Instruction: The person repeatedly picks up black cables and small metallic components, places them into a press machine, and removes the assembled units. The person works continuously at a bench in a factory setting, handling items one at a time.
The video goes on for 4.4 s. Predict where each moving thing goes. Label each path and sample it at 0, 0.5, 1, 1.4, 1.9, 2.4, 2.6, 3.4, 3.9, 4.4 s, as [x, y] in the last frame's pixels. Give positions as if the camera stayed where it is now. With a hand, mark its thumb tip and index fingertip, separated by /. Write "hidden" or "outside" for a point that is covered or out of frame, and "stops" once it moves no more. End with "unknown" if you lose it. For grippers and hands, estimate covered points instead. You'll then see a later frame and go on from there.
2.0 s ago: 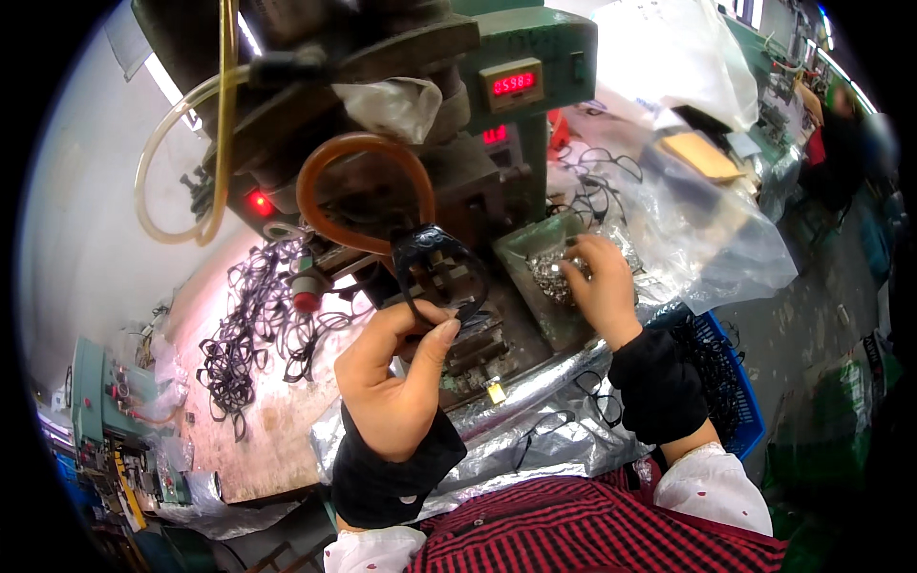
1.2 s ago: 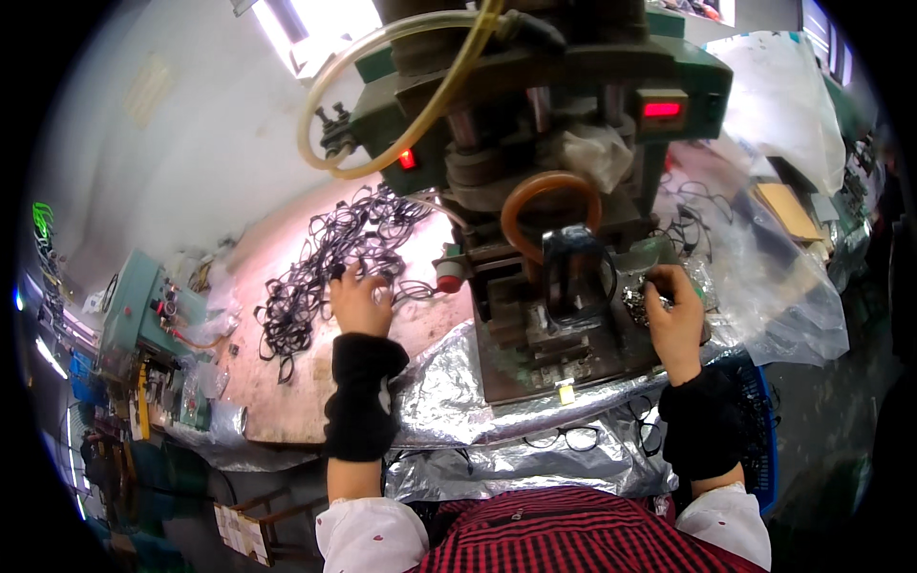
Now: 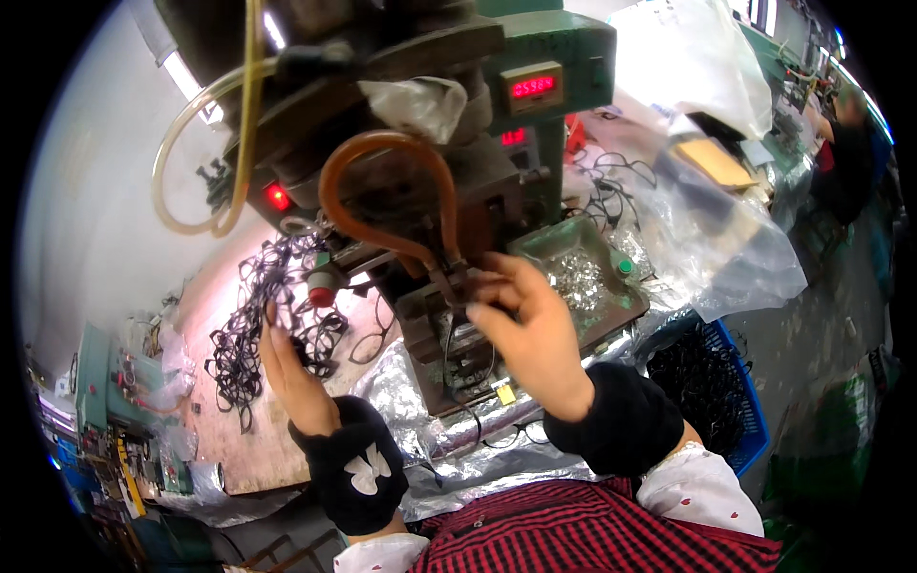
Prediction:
black eyeglass frame: [284, 308] [447, 278] [467, 274] [467, 274] [467, 274] [443, 277] hidden hidden hidden hidden
black eyeglass frame: hidden hidden hidden hidden hidden [206, 294] [285, 324] [456, 272] [481, 283] [481, 283]
left hand: [270, 334]/[271, 304] [463, 329]/[445, 314] [418, 400]/[397, 381] [318, 352]/[325, 351] [268, 309]/[266, 303] [232, 312]/[233, 312] [290, 333]/[290, 334] [460, 323]/[452, 315] [353, 392]/[341, 382] [295, 334]/[292, 326]
right hand: [477, 317]/[484, 259] [581, 281]/[590, 274] [577, 261]/[576, 255] [570, 260]/[573, 254] [567, 296]/[556, 281] [488, 305]/[490, 252] [481, 328]/[486, 265] [587, 257]/[595, 254] [591, 261]/[591, 251] [605, 273]/[603, 265]

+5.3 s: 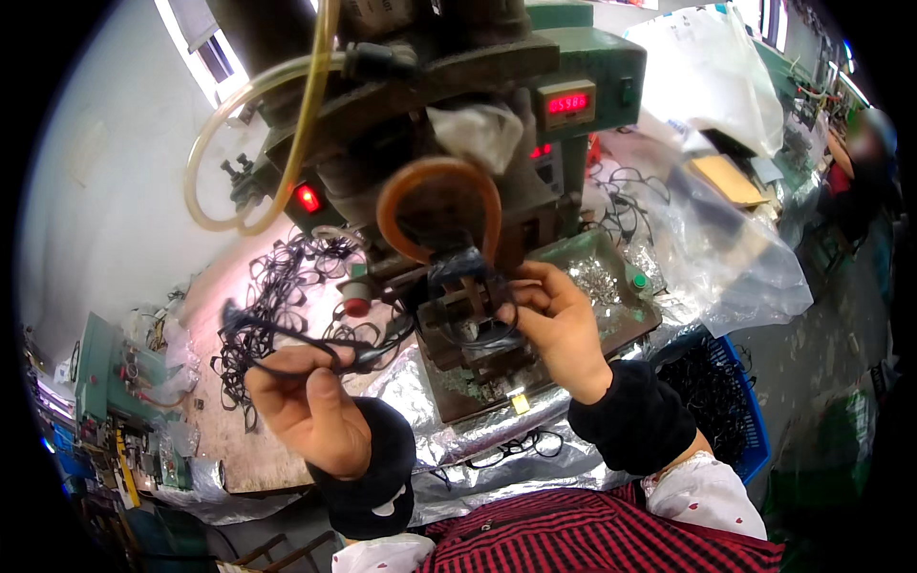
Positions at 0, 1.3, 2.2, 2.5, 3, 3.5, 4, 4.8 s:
black eyeglass frame: [315, 344] [515, 286] [466, 303] [465, 309] hidden hidden hidden hidden
black eyeglass frame: hidden hidden [353, 350] [341, 345] [425, 311] [524, 271] [519, 276] [471, 302]
black eyeglass frame: hidden hidden hidden hidden hidden hidden [336, 349] [356, 354]
left hand: [317, 358]/[301, 346] [267, 344]/[259, 334] [356, 357]/[347, 353] [324, 357]/[309, 346] [442, 360]/[429, 350] [495, 350]/[484, 331] [325, 356]/[324, 355] [355, 359]/[347, 359]
right hand: [502, 309]/[509, 266] [593, 269]/[592, 263] [511, 312]/[509, 286] [504, 309]/[510, 264] [550, 302]/[550, 267] [597, 266]/[600, 263] [584, 281]/[581, 271] [511, 313]/[510, 278]

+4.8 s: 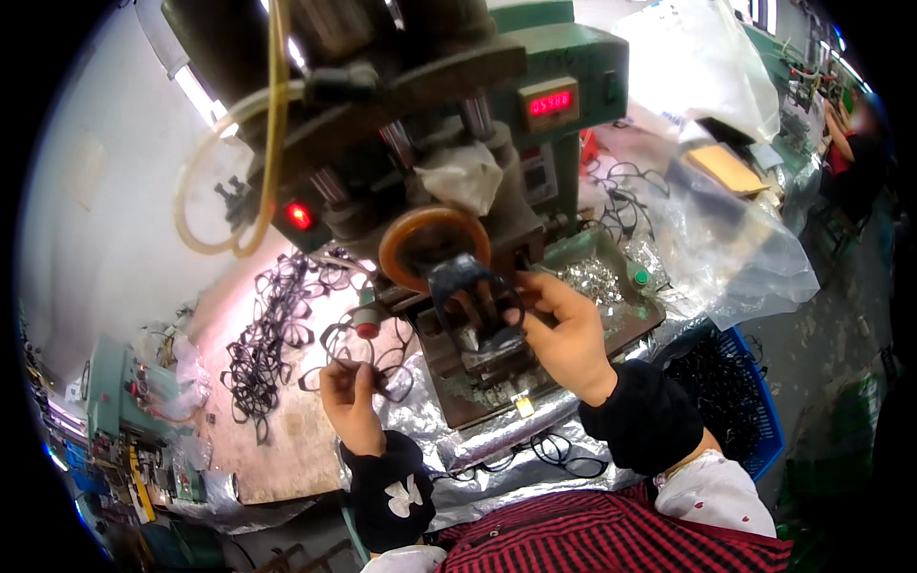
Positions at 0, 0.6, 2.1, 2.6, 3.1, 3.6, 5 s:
black eyeglass frame: [365, 358] [408, 319] [524, 291] [479, 302] [496, 387] hidden hidden
black eyeglass frame: hidden hidden [311, 367] [359, 357] [324, 281] [481, 288] [534, 283]
left hand: [363, 364]/[355, 363] [419, 361]/[395, 352] [317, 381]/[315, 378] [355, 368]/[351, 364] [328, 313]/[321, 307] [487, 340]/[478, 331] [304, 339]/[306, 335]
right hand: [515, 314]/[513, 279] [554, 309]/[552, 272] [633, 321]/[627, 307] [518, 312]/[517, 292] [498, 312]/[500, 278] [596, 286]/[603, 273] [640, 327]/[637, 314]

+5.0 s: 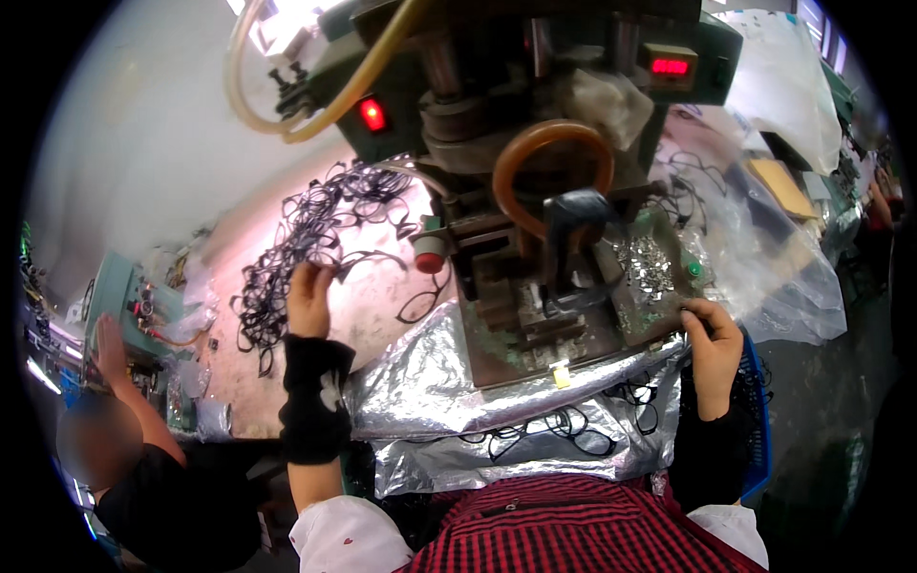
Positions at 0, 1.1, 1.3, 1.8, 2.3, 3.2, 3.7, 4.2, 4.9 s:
black eyeglass frame: [318, 275] [542, 254] [560, 239] [580, 248] [580, 248] [563, 245] hidden hidden hidden
black eyeglass frame: [424, 299] [424, 299] [424, 299] [424, 299] [424, 299] [412, 272] [369, 254] [511, 237] [583, 241]
left hand: [325, 274]/[328, 271] [532, 312]/[513, 293] [550, 295]/[537, 280] [427, 303]/[408, 304] [457, 357]/[457, 376] [414, 301]/[427, 288] [363, 293]/[366, 283] [552, 290]/[538, 288] [362, 260]/[361, 241]
right hand: [683, 317]/[682, 303] [630, 276]/[639, 252] [647, 258]/[656, 252] [672, 257]/[671, 251] [668, 253]/[668, 245] [568, 275]/[578, 230] [641, 314]/[646, 278] [645, 262]/[653, 259] [679, 274]/[677, 265]

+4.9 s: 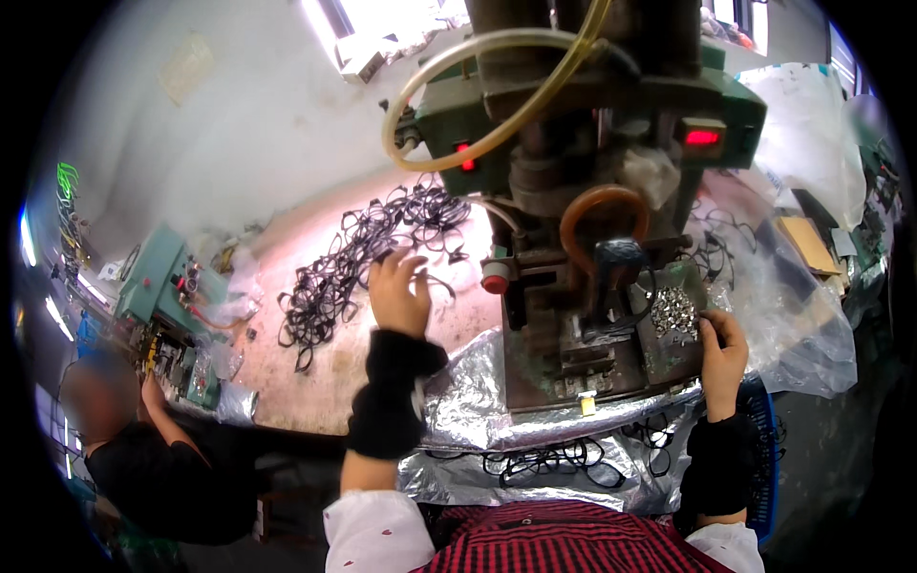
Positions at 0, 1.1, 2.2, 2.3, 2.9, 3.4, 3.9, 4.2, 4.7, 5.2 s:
black eyeglass frame: [622, 286] [581, 293] hidden hidden hidden hidden hidden hidden hidden hidden
black eyeglass frame: [430, 282] [447, 307] [651, 284] [632, 308] [624, 298] [624, 298] [624, 298] hidden hidden hidden
black eyeglass frame: hidden hidden hidden hidden hidden hidden [381, 274] [386, 295] [435, 251] [417, 318]
tangled bunch of black eyeglass frames: hidden hidden [424, 210] [424, 210] [434, 202] [432, 270] [440, 274] stops
left hand: [421, 279]/[423, 261] [439, 319]/[439, 312] [618, 339]/[617, 319] [589, 354]/[588, 330] [437, 231]/[434, 233] [369, 266]/[373, 271] [361, 258]/[367, 266] [355, 288]/[357, 288] [465, 270]/[454, 267] [360, 288]/[374, 287]
right hand: [704, 324]/[704, 316] [610, 311]/[620, 282] [695, 302]/[696, 296] [693, 311]/[696, 301] [674, 318]/[686, 300] [679, 314]/[683, 305] [684, 308]/[685, 302] [637, 320]/[638, 306] [599, 310]/[609, 279] [660, 296]/[659, 267]

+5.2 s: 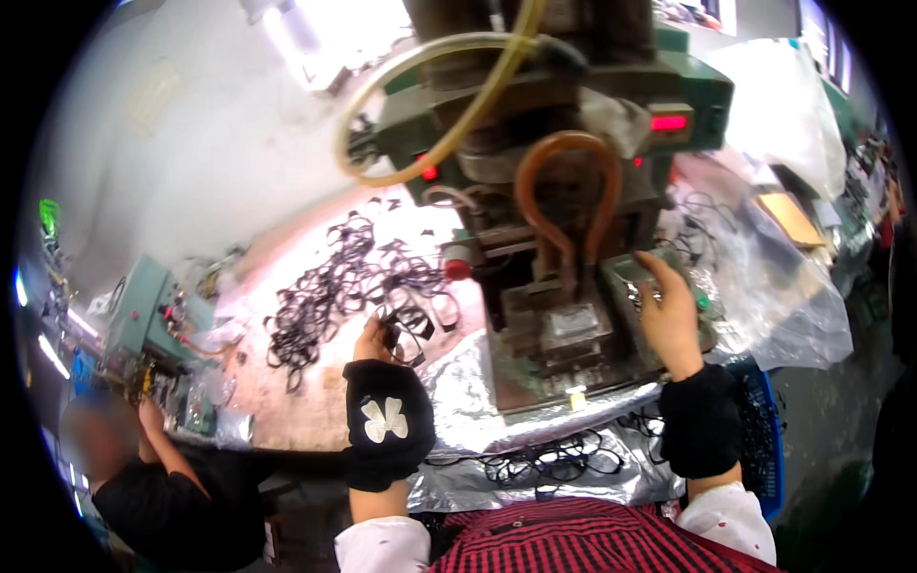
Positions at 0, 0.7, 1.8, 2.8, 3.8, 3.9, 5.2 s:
black eyeglass frame: [405, 329] [383, 306] [565, 279] [592, 295] hidden hidden hidden
black eyeglass frame: hidden hidden hidden hidden [538, 286] [553, 285] [589, 295]
left hand: [346, 305]/[360, 302] [363, 287]/[372, 294] [577, 329]/[567, 317] [296, 294]/[289, 253] [564, 335]/[546, 316] [573, 330]/[558, 313] [417, 351]/[418, 343]
right hand: [642, 287]/[638, 258] [659, 317]/[664, 310] [681, 293]/[681, 290] [689, 332]/[688, 323] [641, 296]/[645, 279] [647, 298]/[651, 283] [689, 331]/[691, 325]

